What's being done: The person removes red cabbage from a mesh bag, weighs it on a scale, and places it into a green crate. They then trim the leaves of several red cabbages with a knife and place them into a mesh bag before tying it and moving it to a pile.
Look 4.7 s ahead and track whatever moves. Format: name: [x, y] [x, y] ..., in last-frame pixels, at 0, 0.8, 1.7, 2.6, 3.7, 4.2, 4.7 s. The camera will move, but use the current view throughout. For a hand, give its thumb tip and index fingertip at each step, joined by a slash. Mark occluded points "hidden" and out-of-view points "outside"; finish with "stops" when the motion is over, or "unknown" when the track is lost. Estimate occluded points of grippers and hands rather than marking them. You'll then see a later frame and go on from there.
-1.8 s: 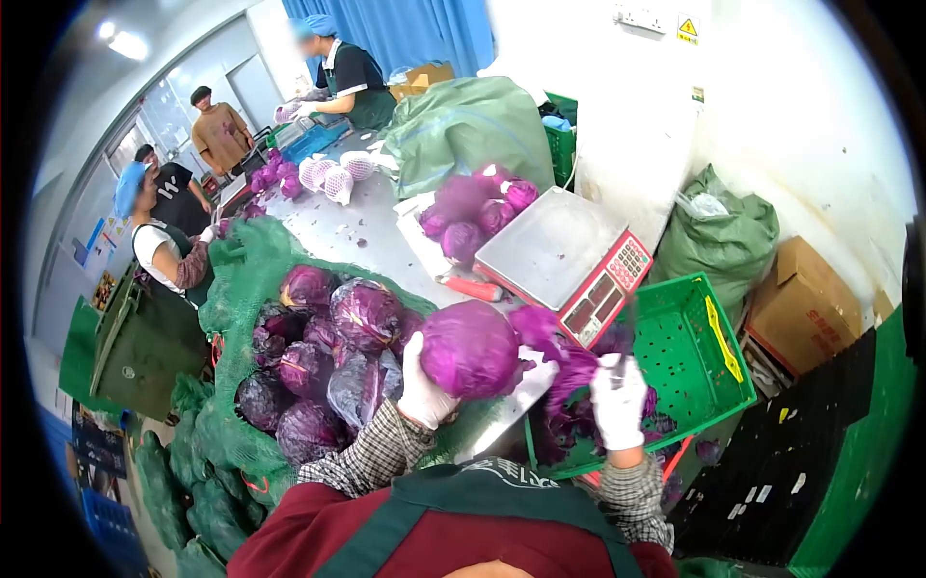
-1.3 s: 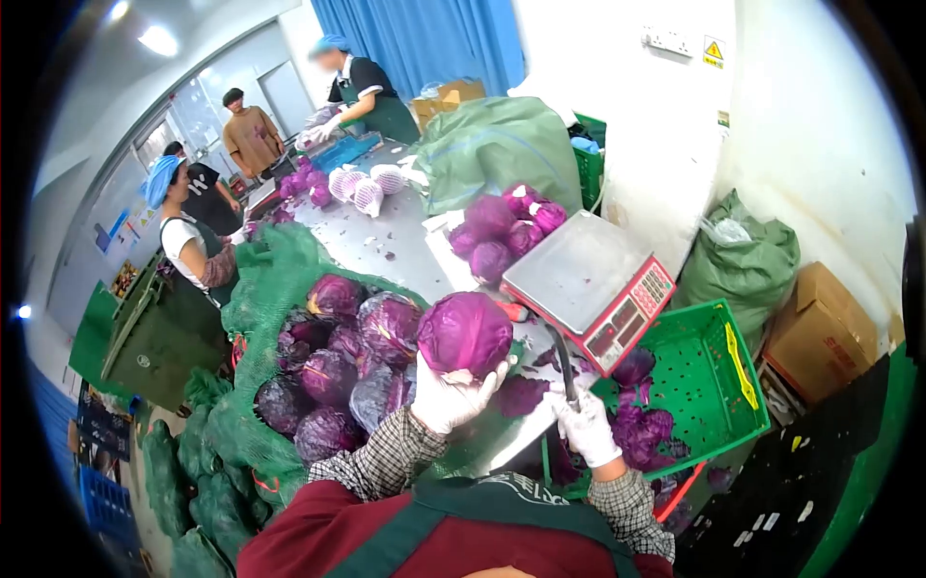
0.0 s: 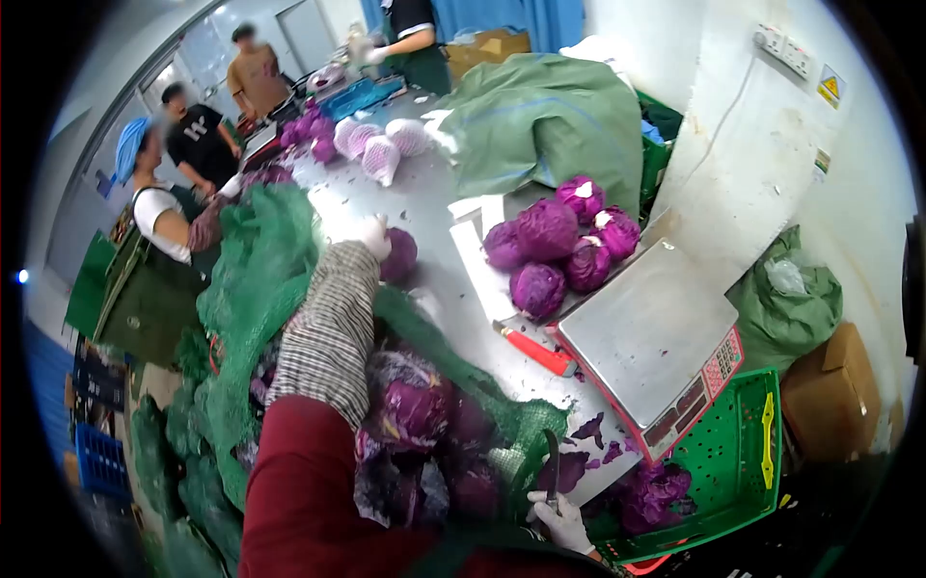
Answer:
red cabbage: [394, 254] [326, 239] stops
red cabbage: [411, 400] [410, 431] [557, 526] [570, 506] [574, 517] [570, 509] [584, 523]
curved knife with wooden handle: [553, 474] [480, 430] [604, 546] [588, 520] [616, 532] [642, 509] [638, 508]
left hand: [386, 243]/[383, 222] [413, 416]/[384, 365] [554, 569]/[555, 495] [573, 547]/[567, 482] [563, 555]/[573, 493] [566, 547]/[549, 482] [572, 563]/[601, 494]
right hand: [538, 505]/[533, 496] [462, 455]/[462, 431] [591, 548]/[598, 533] [591, 538]/[595, 534] [603, 546]/[605, 523] [628, 514]/[625, 507] [621, 535]/[632, 520]

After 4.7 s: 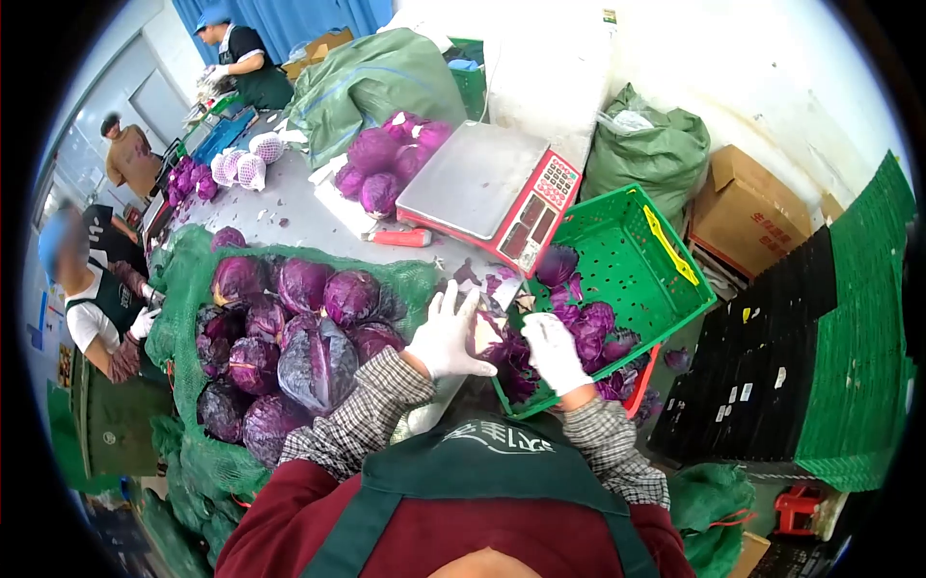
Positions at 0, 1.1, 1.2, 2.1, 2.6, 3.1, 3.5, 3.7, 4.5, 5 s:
red cabbage: [479, 332] [477, 329] [478, 332] [454, 322] [447, 320] [454, 308] [457, 303] [461, 308] [447, 323] [454, 306]
curved knife with wooden handle: [527, 306] [506, 309] [509, 311] [513, 305] [562, 281] [484, 287] [513, 299] [535, 294] [595, 327] [489, 300]
left hand: [487, 370]/[468, 290] [464, 360]/[466, 280] [466, 364]/[457, 283] [463, 359]/[435, 292] [444, 352]/[424, 285] [462, 333]/[429, 269] [474, 332]/[427, 269] [476, 336]/[431, 271] [458, 357]/[412, 298] [466, 338]/[412, 278]
right hand: [530, 340]/[529, 319] [495, 332]/[506, 296] [494, 325]/[502, 300] [503, 325]/[514, 292] [546, 305]/[549, 301] [477, 303]/[484, 287] [508, 302]/[512, 303] [533, 308]/[539, 295] [575, 331]/[582, 326] [477, 330]/[483, 311]

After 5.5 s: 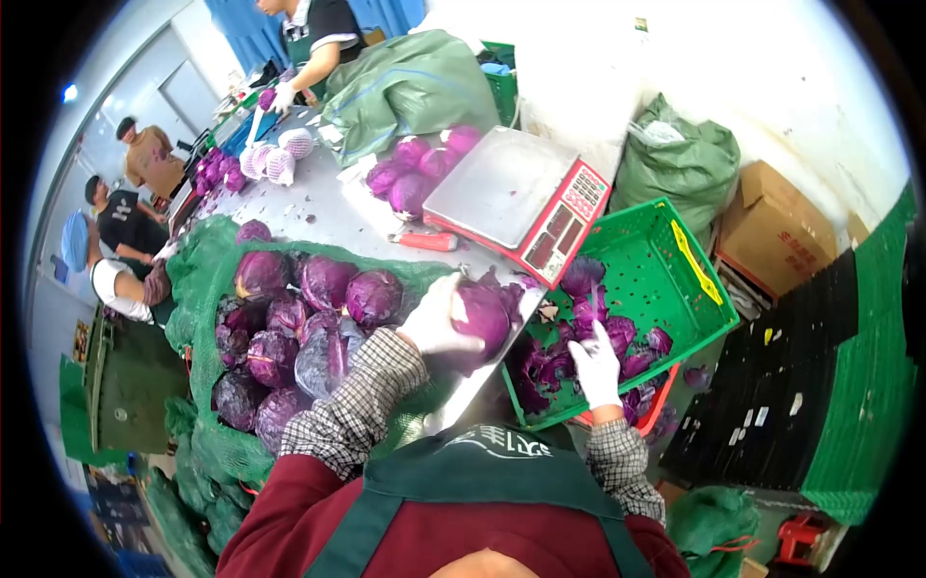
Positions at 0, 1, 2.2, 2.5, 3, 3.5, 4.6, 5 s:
red cabbage: [475, 321] [501, 324] [499, 311] [497, 314] [471, 324] [495, 322] [490, 331] [501, 335]
curved knife with wooden handle: [595, 318] [572, 319] [512, 296] [557, 288] [573, 325] [543, 314] [590, 309] [528, 309]
left hand: [475, 341]/[453, 278] [496, 365]/[501, 290] [517, 334]/[490, 274] [500, 353]/[465, 285] [471, 361]/[441, 294] [504, 345]/[468, 276] [496, 366]/[473, 300] [505, 370]/[489, 308]
right hand: [571, 349]/[591, 324] [559, 336]/[561, 341] [519, 320]/[521, 302] [548, 310]/[547, 315] [575, 336]/[559, 347] [545, 333]/[554, 306] [574, 320]/[581, 315] [519, 324]/[528, 307]

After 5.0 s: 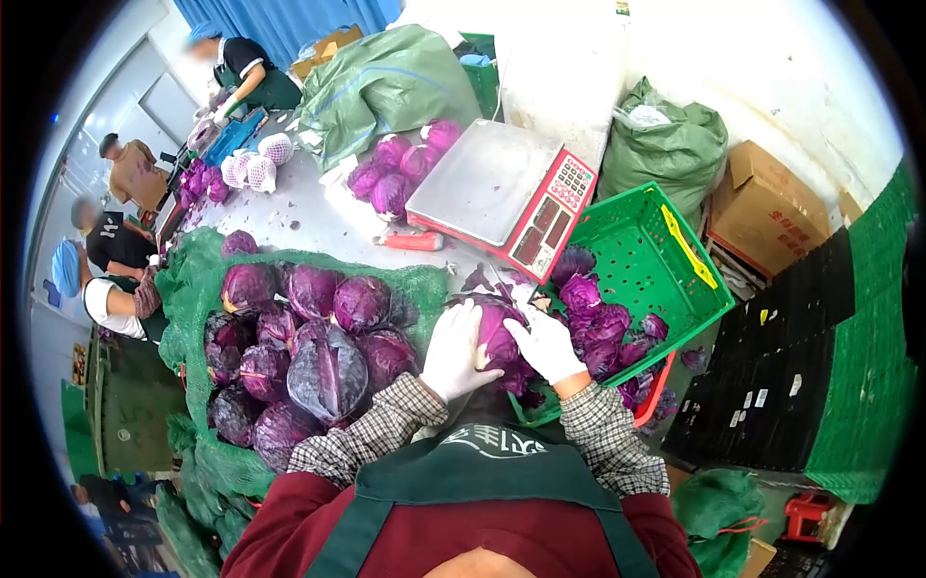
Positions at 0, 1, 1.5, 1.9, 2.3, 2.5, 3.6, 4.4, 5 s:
red cabbage: [492, 335] [462, 336] [465, 311] [466, 317] [481, 338] [492, 338] [466, 351] [322, 240] [297, 209]
curved knife with wooden handle: [518, 308] [581, 318] [483, 295] [513, 298] [531, 312] [538, 318] [601, 318] [496, 346] [483, 304]
left hand: [498, 371]/[478, 309] [466, 371]/[440, 296] [471, 347]/[447, 276] [466, 348]/[446, 279] [486, 358]/[473, 301] [493, 355]/[485, 304] [471, 369]/[441, 310] [285, 236]/[321, 214] [310, 217]/[288, 196]
right hand: [510, 323]/[518, 305] [572, 332]/[574, 334] [478, 332]/[492, 296] [501, 316]/[505, 302] [513, 345]/[516, 325] [524, 340]/[528, 324] [581, 337]/[611, 310] [485, 383]/[481, 383] [472, 339]/[475, 330]

